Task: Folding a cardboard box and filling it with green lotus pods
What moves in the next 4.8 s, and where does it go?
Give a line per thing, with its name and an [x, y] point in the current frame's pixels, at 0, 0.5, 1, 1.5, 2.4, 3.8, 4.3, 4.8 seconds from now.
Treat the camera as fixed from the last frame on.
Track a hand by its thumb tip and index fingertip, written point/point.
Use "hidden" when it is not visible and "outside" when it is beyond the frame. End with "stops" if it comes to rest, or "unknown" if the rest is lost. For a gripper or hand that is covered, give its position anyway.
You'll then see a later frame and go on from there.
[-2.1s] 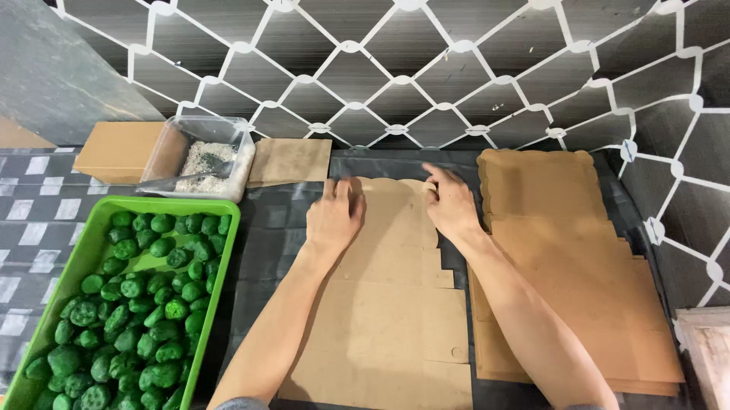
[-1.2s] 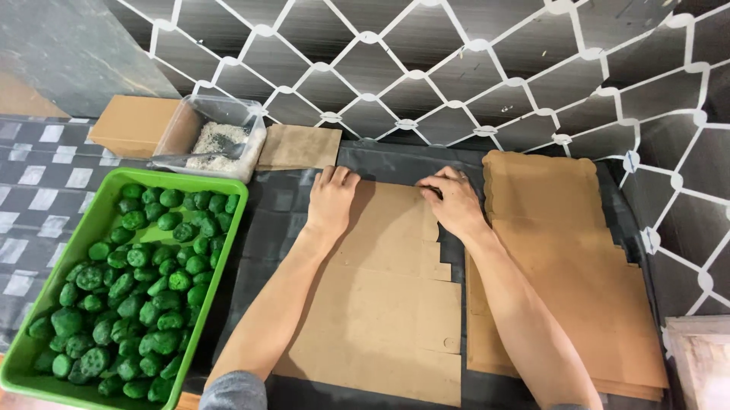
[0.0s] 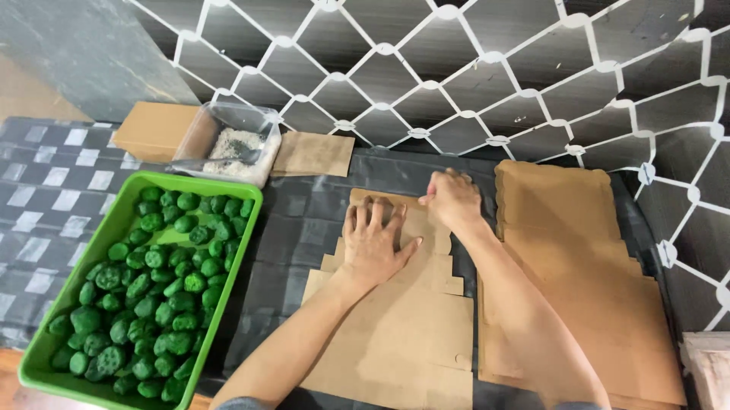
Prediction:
left hand: [420, 243]/[404, 207] [418, 242]/[395, 225] [417, 245]/[405, 212] [416, 242]/[405, 207] [416, 242]/[404, 208] [420, 243]/[407, 210] [415, 244]/[399, 220] [416, 241]/[406, 210]
right hand: [426, 199]/[432, 198] [366, 190]/[374, 182] [436, 203]/[440, 200] [409, 197]/[416, 193] [440, 205]/[448, 200] [420, 202]/[427, 198] [375, 196]/[389, 184] [443, 204]/[450, 200]

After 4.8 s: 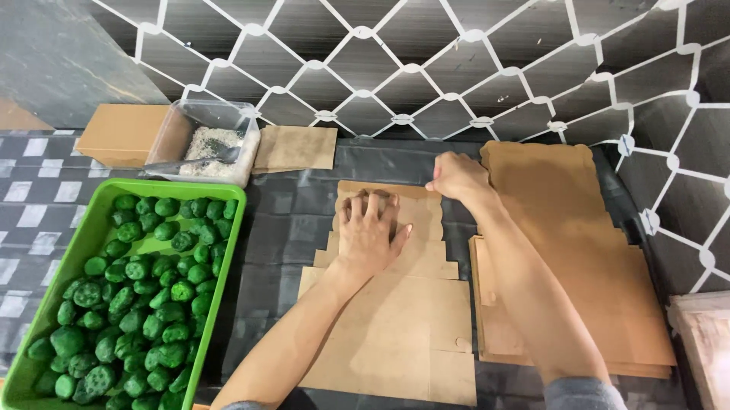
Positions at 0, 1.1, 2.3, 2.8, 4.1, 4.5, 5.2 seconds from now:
left hand: [408, 228]/[396, 197] [401, 226]/[383, 202] [393, 215]/[365, 183] [392, 214]/[365, 183] [391, 213]/[363, 181] [391, 214]/[365, 182] [355, 181]/[358, 176]
right hand: [432, 187]/[438, 184] [433, 188]/[441, 188] [432, 191]/[436, 186] [435, 192]/[438, 190] [432, 186]/[435, 160] [439, 187]/[432, 165] [426, 182]/[423, 182]

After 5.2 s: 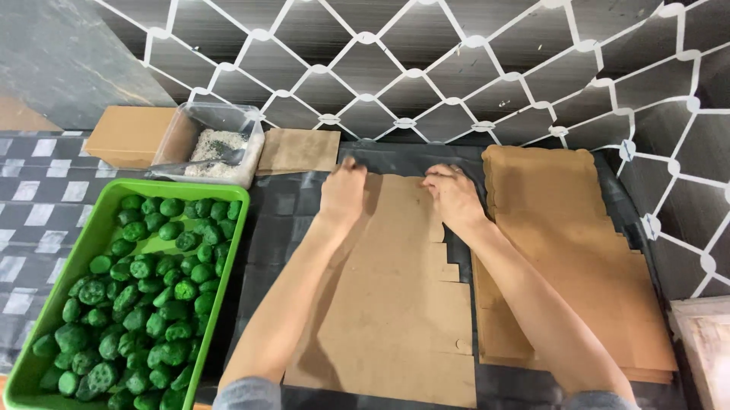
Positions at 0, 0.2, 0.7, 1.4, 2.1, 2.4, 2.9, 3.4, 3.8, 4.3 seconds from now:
left hand: [357, 183]/[360, 179] [365, 180]/[366, 171] [361, 183]/[362, 190] [433, 241]/[400, 204] [433, 246]/[404, 200] [419, 248]/[395, 216] [432, 246]/[404, 199] [433, 247]/[407, 202] [431, 253]/[403, 210] [431, 248]/[405, 202]
right hand: [427, 185]/[425, 186] [426, 186]/[424, 185] [426, 191]/[422, 183] [417, 201]/[423, 198] [379, 189]/[384, 181] [352, 188]/[357, 181] [390, 188]/[396, 184] [416, 191]/[422, 187] [357, 187]/[366, 179] [403, 190]/[409, 183]

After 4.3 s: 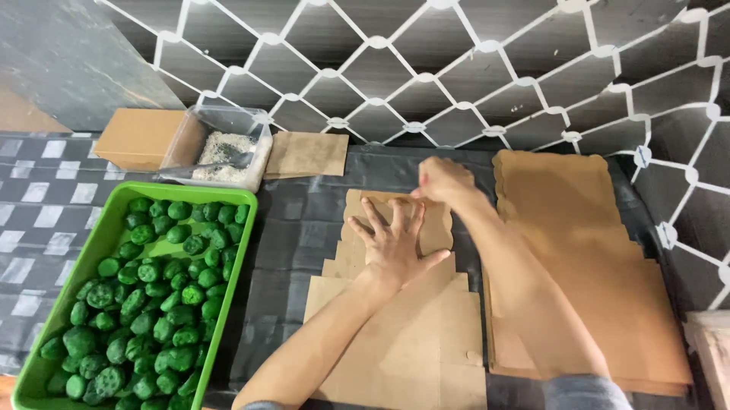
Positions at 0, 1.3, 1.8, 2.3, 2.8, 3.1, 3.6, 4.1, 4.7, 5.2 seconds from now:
brown cardboard folding box: [396, 287] [405, 285] [415, 222] [416, 207] [415, 214] [413, 216] [415, 211] [426, 201] stops
left hand: [446, 257]/[419, 208] [380, 225]/[355, 183] [367, 210]/[362, 193] [382, 183]/[364, 168] [352, 228]/[339, 193] [358, 222]/[345, 202] [358, 214]/[347, 195] [380, 223]/[376, 179] [385, 227]/[381, 187] [383, 227]/[384, 187]
right hand: [416, 196]/[422, 188] [459, 193]/[447, 172] [479, 125]/[488, 105] [388, 273]/[376, 271] [380, 275]/[390, 280] [365, 287]/[364, 284] [396, 254]/[383, 226] [387, 227]/[391, 192] [387, 221]/[396, 199] [382, 218]/[392, 203]

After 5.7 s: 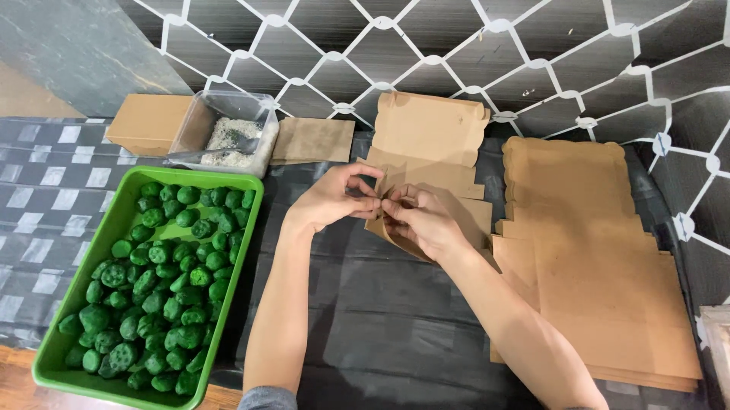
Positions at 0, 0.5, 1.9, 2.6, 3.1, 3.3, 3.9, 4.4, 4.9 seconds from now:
brown cardboard folding box: [429, 182] [429, 181] [407, 161] [396, 166] [398, 162] [398, 161] [389, 161] stops
left hand: [377, 205]/[381, 176] [385, 211]/[381, 183] [448, 207]/[431, 187] [427, 201]/[429, 195] [434, 209]/[422, 189] [425, 210]/[428, 206] [421, 218]/[429, 200] [425, 223]/[430, 209] [432, 225]/[430, 199]
right hand: [380, 200]/[390, 200] [382, 213]/[381, 202] [467, 190]/[471, 183] [457, 214]/[445, 198] [432, 214]/[442, 192] [429, 214]/[440, 193] [428, 213]/[434, 192] [438, 217]/[432, 185] [454, 185]/[452, 162]

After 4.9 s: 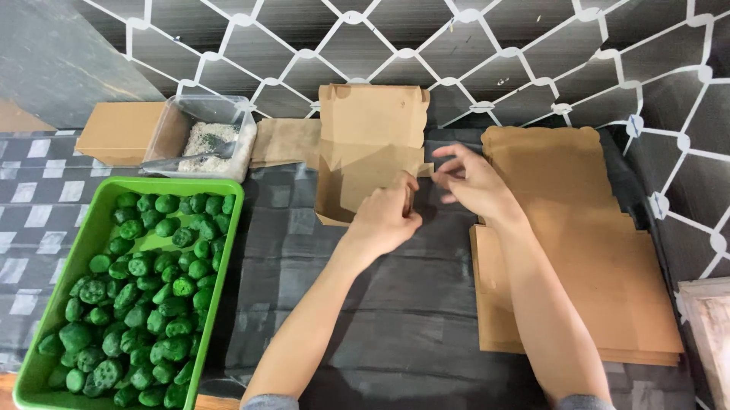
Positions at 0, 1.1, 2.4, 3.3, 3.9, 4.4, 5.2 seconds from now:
brown cardboard folding box: [371, 161] [390, 184] [385, 189] [390, 194] [385, 196] stops
left hand: [416, 219]/[414, 193] [448, 241]/[433, 222] [440, 231]/[421, 215] [435, 227]/[430, 179] [428, 189]/[431, 180] [426, 199]/[423, 187] [425, 202]/[429, 198]
right hand: [436, 178]/[434, 155] [433, 174]/[429, 156] [437, 188]/[423, 189] [435, 203]/[431, 179] [427, 203]/[433, 184] [446, 197]/[452, 180] [432, 196]/[442, 185]

